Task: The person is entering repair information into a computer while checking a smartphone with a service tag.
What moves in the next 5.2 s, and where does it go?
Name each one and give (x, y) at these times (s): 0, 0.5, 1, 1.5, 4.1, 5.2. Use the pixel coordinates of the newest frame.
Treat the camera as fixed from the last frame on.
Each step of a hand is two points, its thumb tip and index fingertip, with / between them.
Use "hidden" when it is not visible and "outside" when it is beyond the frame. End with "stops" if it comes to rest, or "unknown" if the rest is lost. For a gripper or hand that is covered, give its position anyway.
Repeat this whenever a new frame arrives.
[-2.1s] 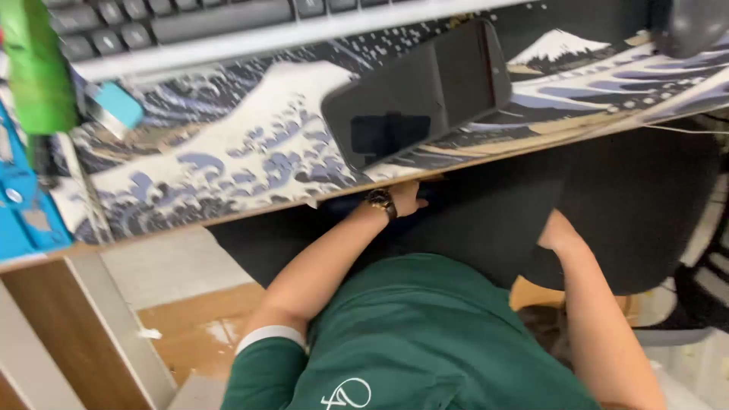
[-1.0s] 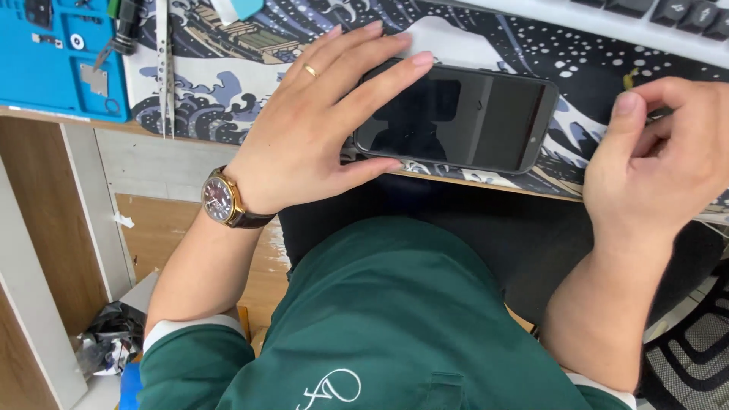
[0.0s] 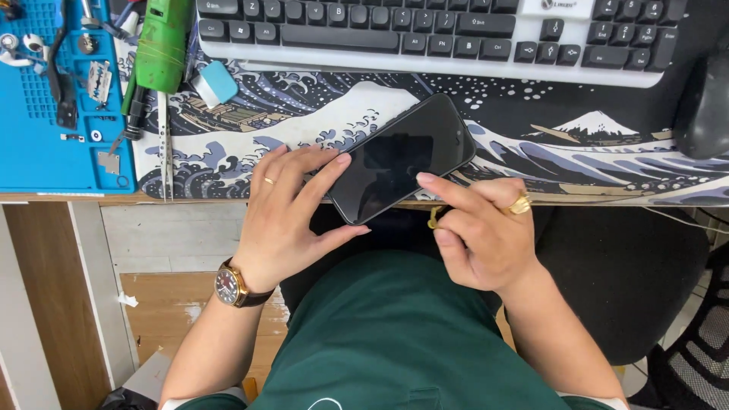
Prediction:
black smartphone in dark case: (399, 158) (391, 139) stops
left hand: (369, 228)/(345, 160) (393, 253)/(382, 210) (245, 244)/(247, 239) (382, 222)/(391, 218) (228, 180)/(212, 161) outside
right hand: (446, 226)/(450, 232) (446, 227)/(445, 225) (590, 209)/(577, 191) outside outside (692, 95)/outside

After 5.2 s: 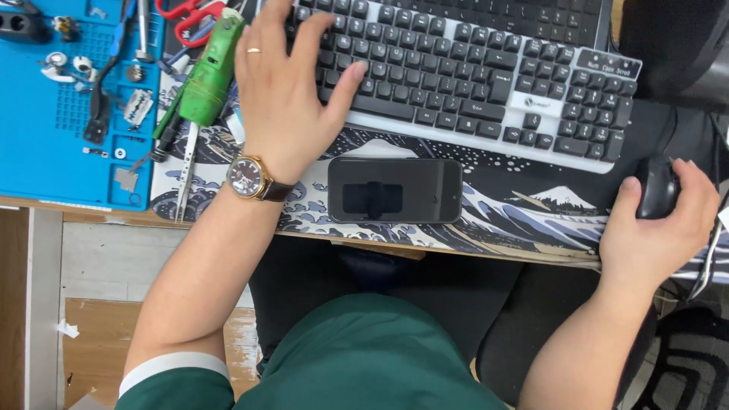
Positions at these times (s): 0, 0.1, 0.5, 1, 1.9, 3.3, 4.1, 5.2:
black computer mouse: (656, 188) (662, 178) (657, 182) (653, 182) (638, 181) (643, 180) (657, 174) (647, 179)
left hand: (358, 57)/(327, 16) (356, 51)/(323, 10) (340, 46)/(309, 12) (342, 48)/(312, 17) (339, 52)/(309, 17) (336, 46)/(307, 15) (351, 40)/(319, 1) (407, 307)/(379, 305)
right hand: (636, 180)/(678, 162) (636, 178)/(686, 157) (636, 182)/(685, 157) (635, 178)/(668, 153) (624, 176)/(651, 151) (626, 176)/(657, 150) (637, 173)/(681, 146) (630, 167)/(665, 159)

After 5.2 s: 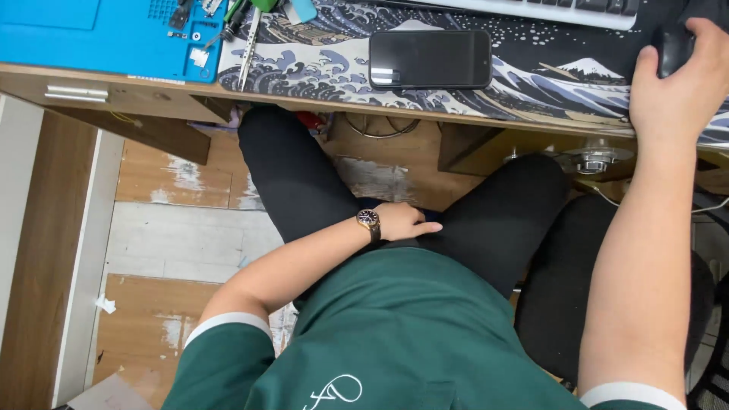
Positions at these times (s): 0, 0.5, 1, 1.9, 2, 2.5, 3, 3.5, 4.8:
black computer mouse: (673, 50) (671, 63) (670, 81) (674, 91) (674, 89) (678, 81) (667, 54) (665, 50) (664, 49)
left hand: (440, 225)/(411, 237) (439, 207)/(424, 218) (433, 199)/(418, 201) (429, 219)/(429, 209) (429, 218)/(430, 208) (428, 213)/(429, 202) (428, 210)/(425, 204) (428, 208)/(427, 205) (426, 212)/(423, 199)
right hand: (655, 48)/(688, 25) (653, 59)/(680, 75) (654, 74)/(669, 107) (657, 82)/(665, 123) (657, 83)/(669, 117) (654, 80)/(676, 98) (648, 58)/(682, 26) (646, 54)/(686, 18) (644, 55)/(684, 14)

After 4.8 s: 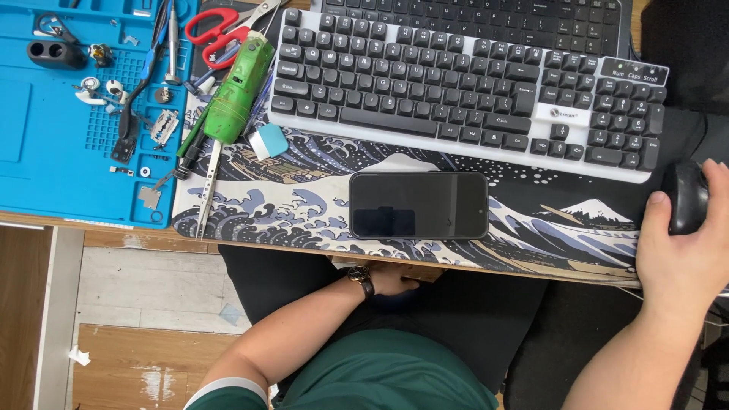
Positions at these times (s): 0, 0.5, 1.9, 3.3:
right hand: (663, 198)/(710, 163) (656, 195)/(684, 164) (660, 194)/(688, 165) (659, 199)/(687, 171)

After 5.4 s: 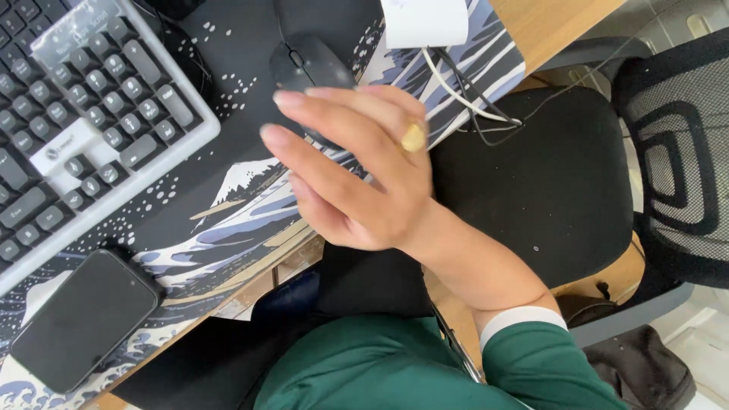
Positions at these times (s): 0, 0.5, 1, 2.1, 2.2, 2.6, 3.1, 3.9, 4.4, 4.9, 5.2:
black smartphone in dark case: (85, 321) (85, 321) (86, 318) (13, 371) (17, 370) (16, 363) stops
smartphone with rubber-banded paper service tag: hidden hidden hidden (191, 280) (191, 280) (191, 280) (193, 274) (190, 273) (157, 288) (157, 300) (157, 301)
black computer mouse: (313, 82) (313, 82) (313, 82) hidden hidden hidden hidden hidden hidden (339, 80) (281, 115)

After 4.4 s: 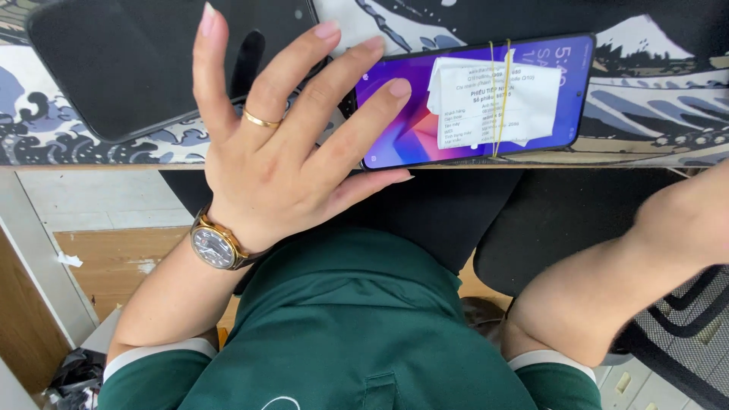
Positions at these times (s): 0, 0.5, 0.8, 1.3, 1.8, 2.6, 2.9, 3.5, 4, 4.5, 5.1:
smartphone with rubber-banded paper service tag: (470, 101) (467, 117) (468, 118) (469, 111) (479, 103) stops
left hand: (414, 185)/(401, 80) (414, 187)/(395, 88) (412, 190)/(393, 86) (408, 183)/(407, 82) (415, 170)/(410, 71) (415, 166)/(414, 67) (416, 166)/(413, 69) (411, 174)/(408, 79) (89, 125)/(28, 53) (68, 92)/outside (83, 86)/outside

